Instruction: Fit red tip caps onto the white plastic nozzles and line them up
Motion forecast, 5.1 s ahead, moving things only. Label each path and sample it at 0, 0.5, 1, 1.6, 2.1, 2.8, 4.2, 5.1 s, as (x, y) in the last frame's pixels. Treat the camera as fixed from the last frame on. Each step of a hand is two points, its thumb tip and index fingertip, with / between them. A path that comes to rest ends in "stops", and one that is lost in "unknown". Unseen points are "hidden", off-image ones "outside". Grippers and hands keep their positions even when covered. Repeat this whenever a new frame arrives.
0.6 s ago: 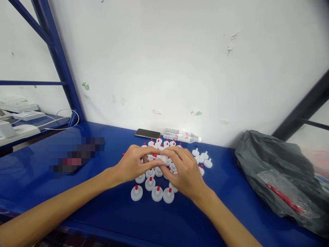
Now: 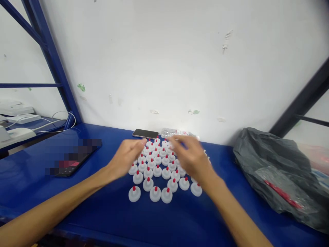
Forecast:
white plastic nozzle: (171, 145) (190, 145) (192, 153) (193, 159) stops
white plastic nozzle: hidden (197, 169) (197, 169) (198, 169) (197, 167) (167, 160) (164, 146) (214, 150)
left hand: (143, 138)/(134, 153) (128, 139)/(128, 143) (125, 147)/(124, 148) (128, 142)/(125, 145) (132, 136)/(129, 142) (155, 163)/(162, 161) (150, 140)/(140, 148) (128, 145)/(131, 145)
right hand: (179, 145)/(173, 138) (186, 144)/(186, 143) (185, 150)/(184, 149) (201, 169)/(199, 167) (198, 166)/(200, 166) (159, 172)/(158, 153) (175, 148)/(172, 144) (212, 147)/(213, 149)

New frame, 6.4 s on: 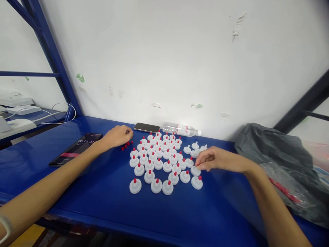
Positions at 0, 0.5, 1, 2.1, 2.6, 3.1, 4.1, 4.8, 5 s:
white plastic nozzle: (196, 170) (187, 147) (168, 150) (215, 129) (209, 135) (204, 155) (202, 162) stops
white plastic nozzle: (190, 163) (190, 163) (190, 163) (190, 163) (190, 163) (190, 163) (191, 144) (171, 157) (169, 153)
red tip cap: (198, 167) (180, 161) (161, 155) hidden hidden hidden hidden hidden hidden
red tip cap: (192, 158) (192, 158) (192, 158) (192, 158) (192, 158) (192, 158) (190, 139) hidden hidden
left hand: (132, 134)/(130, 139) (141, 133)/(145, 135) (155, 157)/(162, 152) (138, 126)/(133, 134) (123, 140)/(126, 140) (125, 141)/(125, 143) (139, 130)/(141, 128) (162, 157)/(168, 155) (161, 153)/(163, 150)
right hand: (198, 167)/(197, 168) (188, 140)/(189, 142) (159, 163)/(162, 143) (208, 128)/(209, 122) (204, 133)/(206, 132) (203, 149)/(204, 153) (188, 142)/(189, 144) (161, 162)/(166, 149) (162, 161)/(163, 149)

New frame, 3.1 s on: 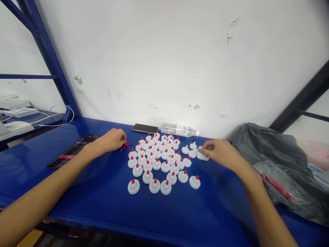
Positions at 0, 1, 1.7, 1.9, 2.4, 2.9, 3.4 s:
white plastic nozzle: (203, 155) (200, 162) stops
white plastic nozzle: (187, 163) (188, 144) (169, 157) (166, 154) (163, 150) (205, 134) (194, 140)
red tip cap: (189, 158) (188, 139) hidden hidden hidden hidden hidden
left hand: (124, 142)/(124, 145) (138, 131)/(140, 129) (160, 158)/(166, 155) (159, 154)/(161, 151) (160, 152)/(152, 159) (119, 135)/(119, 138) (105, 133)/(105, 131)
right hand: (200, 149)/(202, 153) (185, 142)/(186, 144) (158, 163)/(164, 150) (160, 162)/(161, 149) (161, 158)/(161, 147) (201, 133)/(200, 132) (190, 139)/(190, 138)

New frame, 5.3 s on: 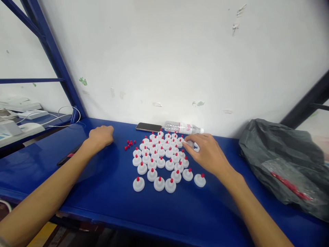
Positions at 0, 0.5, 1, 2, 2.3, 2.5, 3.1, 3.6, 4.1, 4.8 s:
white plastic nozzle: (190, 144) (189, 145) (193, 154) (196, 160) (196, 160) (196, 160) (196, 160) (196, 160) (196, 160) hidden
white plastic nozzle: (199, 180) (199, 180) (199, 180) (198, 172) (182, 152) (172, 153) (164, 158) (211, 131) (197, 143) hidden
red tip cap: (203, 176) (203, 176) (203, 176) (201, 166) (186, 148) (169, 148) hidden hidden hidden hidden
left hand: (119, 134)/(117, 130) (127, 141)/(123, 145) (128, 137)/(122, 143) (128, 131)/(123, 134) (136, 126)/(135, 127) (146, 141)/(149, 140) (159, 159)/(156, 159) (132, 122)/(129, 132) (122, 138)/(126, 138) (123, 143)/(126, 143)
right hand: (185, 143)/(185, 144) (186, 144)/(186, 144) (191, 150)/(191, 151) (196, 171)/(200, 171) (181, 150)/(183, 151) (167, 151)/(167, 151) (156, 166)/(158, 151) (205, 130)/(206, 127) (190, 142)/(192, 142) (187, 148)/(184, 148)

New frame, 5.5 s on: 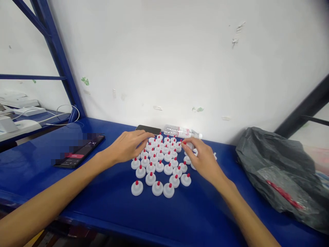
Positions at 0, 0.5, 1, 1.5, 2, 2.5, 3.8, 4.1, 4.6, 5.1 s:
white plastic nozzle: (189, 147) (169, 162) (167, 156) (188, 145) (183, 153) (183, 155) (178, 155) stops
left hand: (147, 140)/(153, 137) (158, 163)/(164, 161) (154, 152)/(149, 161) (129, 125)/(129, 129) (123, 133)/(125, 135) (119, 136)/(123, 137) unknown
right hand: (184, 145)/(182, 144) (154, 178)/(158, 147) (168, 157)/(164, 151) (185, 142)/(183, 143) (179, 151)/(178, 152) (180, 151)/(177, 154) (184, 156)/(178, 142) (182, 153)/(177, 141) (190, 143)/(188, 141) (184, 147)/(182, 139)

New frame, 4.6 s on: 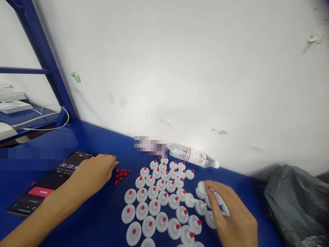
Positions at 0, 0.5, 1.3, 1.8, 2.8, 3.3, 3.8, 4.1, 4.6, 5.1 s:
white plastic nozzle: (204, 188) (204, 198) (187, 202) (174, 206) (217, 178) (198, 184) (192, 189) hidden hidden hidden
white plastic nozzle: hidden hidden hidden hidden hidden hidden (194, 181) (194, 179) (201, 182) (173, 211)
left hand: (116, 161)/(110, 170) (132, 157)/(132, 159) (170, 191)/(166, 187) (166, 205)/(161, 206) (134, 152)/(133, 155) (130, 162)/(131, 163) (132, 163)/(129, 167) (139, 159)/(130, 165) (151, 170)/(152, 165) (163, 199)/(161, 196)
right hand: (212, 193)/(207, 185) (205, 201)/(201, 186) (174, 193)/(163, 170) (163, 215)/(166, 191) (214, 177)/(211, 171) (198, 180)/(196, 179) (199, 178)/(194, 178) (198, 178)/(191, 179) (199, 183)/(192, 172) (173, 218)/(164, 196)

